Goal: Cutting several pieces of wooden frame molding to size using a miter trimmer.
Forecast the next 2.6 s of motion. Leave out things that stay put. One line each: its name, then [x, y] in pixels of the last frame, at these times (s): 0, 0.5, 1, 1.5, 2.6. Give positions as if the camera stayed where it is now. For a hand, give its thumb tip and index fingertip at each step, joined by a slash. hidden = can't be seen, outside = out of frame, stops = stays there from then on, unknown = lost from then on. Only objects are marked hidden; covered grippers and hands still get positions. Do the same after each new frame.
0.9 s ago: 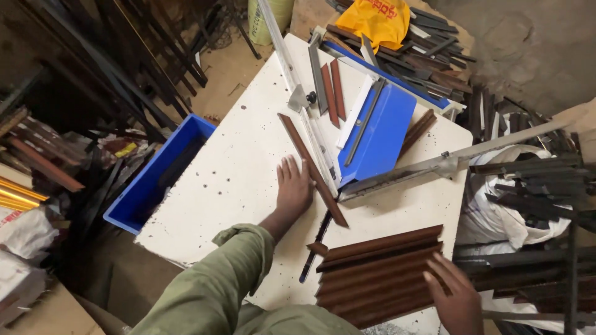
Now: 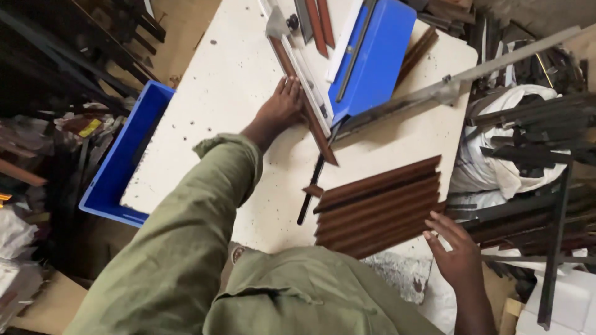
brown wooden molding strip: [303, 100] [264, 104] [208, 158] stops
brown wooden molding strip: [380, 179] [369, 179] [319, 158] [303, 122] [248, 143]
brown wooden molding strip: [376, 192] [376, 192] [376, 192] [376, 192] [368, 210]
left hand: [305, 124]/[301, 85] [288, 131]/[282, 102] [284, 185]/[279, 163] [292, 118]/[294, 97] [263, 162]/[257, 133]
right hand: [425, 233]/[427, 220] [408, 181]/[402, 163] [358, 178]/[360, 166] [423, 227]/[425, 215] [419, 184]/[407, 174]

